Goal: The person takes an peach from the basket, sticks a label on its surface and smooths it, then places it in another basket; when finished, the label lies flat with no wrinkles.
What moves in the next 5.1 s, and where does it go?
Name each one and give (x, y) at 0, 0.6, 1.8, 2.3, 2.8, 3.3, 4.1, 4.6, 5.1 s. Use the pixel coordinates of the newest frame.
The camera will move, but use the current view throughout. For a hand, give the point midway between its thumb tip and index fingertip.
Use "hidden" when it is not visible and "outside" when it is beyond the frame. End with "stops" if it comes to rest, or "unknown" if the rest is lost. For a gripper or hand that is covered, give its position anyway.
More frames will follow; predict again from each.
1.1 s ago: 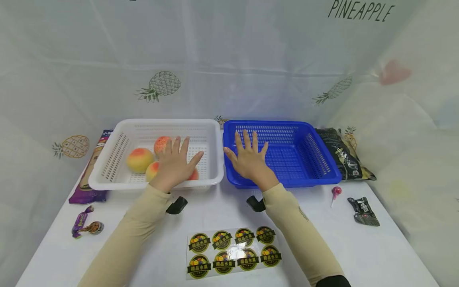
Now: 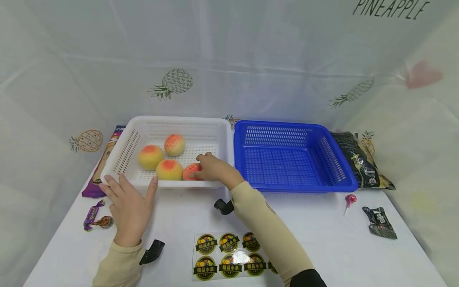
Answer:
speckled pink peach: (193, 172) (193, 172) (254, 188) (281, 217) (271, 210) (249, 210) (245, 210) stops
sticker sheet: (237, 255) (237, 255) (237, 255) (237, 255) (237, 255) (237, 255) (237, 255) (240, 253) (249, 251)
round black and gold label: (206, 244) (206, 244) (206, 244) (206, 244) (206, 244) (206, 244) (206, 244) (206, 244) (218, 240)
round black and gold label: (229, 242) (229, 242) (229, 242) (229, 242) (229, 242) (229, 242) (229, 242) (229, 242) (242, 239)
left hand: (133, 178) (136, 179) (136, 178) (135, 178) (136, 178) (135, 178) (167, 207) (193, 246) (211, 248)
right hand: (193, 168) (194, 174) (254, 176) (280, 218) (270, 209) (249, 211) (245, 209) (260, 211) (258, 234)

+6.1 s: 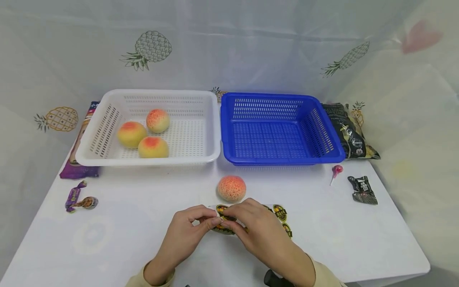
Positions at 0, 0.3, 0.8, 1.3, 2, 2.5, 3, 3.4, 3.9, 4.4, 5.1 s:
speckled pink peach: (231, 189) (231, 189) (231, 189) (231, 189) (233, 189) (218, 188) (224, 197) (221, 194) (221, 191) (222, 193) (226, 192)
sticker sheet: (245, 222) (247, 224) (240, 237) (234, 238) stops
round black and gold label: (224, 212) (226, 209) (229, 209) (242, 205) (251, 199) (255, 191) (240, 181) (230, 185) (228, 182) (232, 190) (232, 193)
round black and gold label: hidden hidden (234, 226) (223, 227) stops
left hand: (220, 222) (219, 225) (202, 241) (186, 245) (238, 194) (225, 185) (223, 183) (220, 178) (219, 176) (226, 186) (228, 187)
right hand: (223, 223) (228, 220) (236, 213) (250, 207) (260, 201) (266, 195) (249, 189) (236, 195) (225, 198) (242, 191) (245, 188)

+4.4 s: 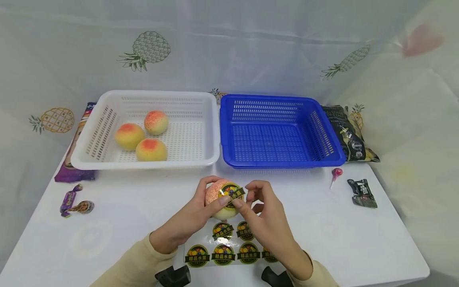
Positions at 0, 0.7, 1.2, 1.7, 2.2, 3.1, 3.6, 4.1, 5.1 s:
speckled pink peach: (223, 199) (226, 198) (228, 201) (229, 202) (227, 199) (229, 157) (246, 128) (250, 134) (248, 151)
round black and gold label: (232, 195) (232, 197) (235, 202) (237, 204) (233, 197) (240, 157) (255, 128) hidden hidden
left hand: (226, 190) (228, 192) (232, 198) (233, 200) (230, 191) (236, 154) (253, 128) (254, 130) (255, 148)
right hand: (243, 197) (245, 193) (243, 192) (240, 194) (243, 196) (324, 145) (330, 142) (328, 144) (328, 146)

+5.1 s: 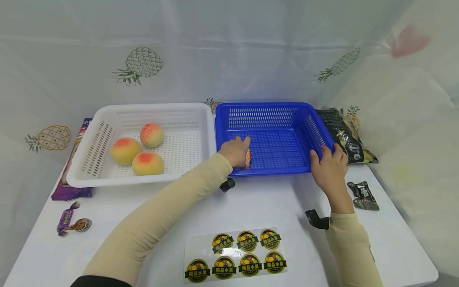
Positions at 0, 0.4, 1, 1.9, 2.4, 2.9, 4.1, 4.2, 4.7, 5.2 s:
yellow peach with red blush: (148, 164) (148, 164) (148, 164) (148, 164) (142, 165) (143, 165) (204, 196) (209, 203) (208, 200) (208, 197)
left hand: (251, 155) (251, 154) (153, 149) (96, 179) stops
right hand: (324, 149) (324, 149) (324, 150) (179, 134) (137, 160) (135, 168) (204, 200) (209, 206) (211, 201) (208, 196)

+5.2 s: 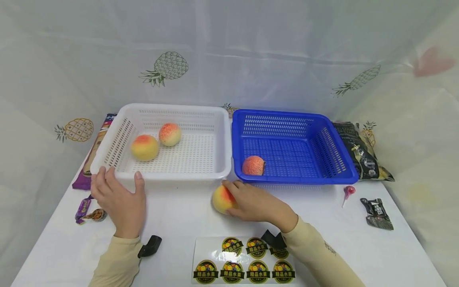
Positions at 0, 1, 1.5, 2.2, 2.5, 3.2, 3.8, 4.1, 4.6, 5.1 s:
sticker sheet: (244, 260) (243, 259) (239, 250) (243, 230) (245, 226) (243, 225) (236, 247) (235, 253) stops
round black and gold label: (232, 246) (232, 246) (229, 239) (236, 226) (236, 217) (236, 220) (237, 226) (240, 228) (242, 227) (245, 224)
left hand: (121, 173) (194, 241) (197, 237) (216, 226) (220, 222) (226, 227) (215, 243) (208, 257) (193, 240) (224, 200)
right hand: (224, 199) (239, 223) (235, 228) (238, 217) (238, 216) (234, 229) (243, 231) (248, 231) (251, 230) (253, 226)

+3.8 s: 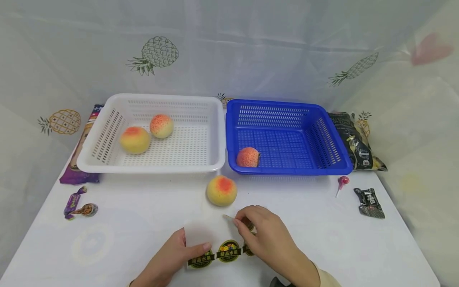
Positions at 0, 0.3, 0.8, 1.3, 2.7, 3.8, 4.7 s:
yellow peach with red blush: (222, 191) (222, 191) (222, 191) (222, 192) (222, 203) (220, 197) (224, 202)
round black and gold label: (231, 221) (234, 222) (236, 222) (238, 219) (234, 190) (224, 190) (228, 199)
left hand: (209, 238) (202, 251) (187, 234) (218, 194) (224, 199) (225, 192) (227, 198)
right hand: (236, 226) (242, 226) (244, 225) (246, 221) (244, 198) (232, 196) (231, 188)

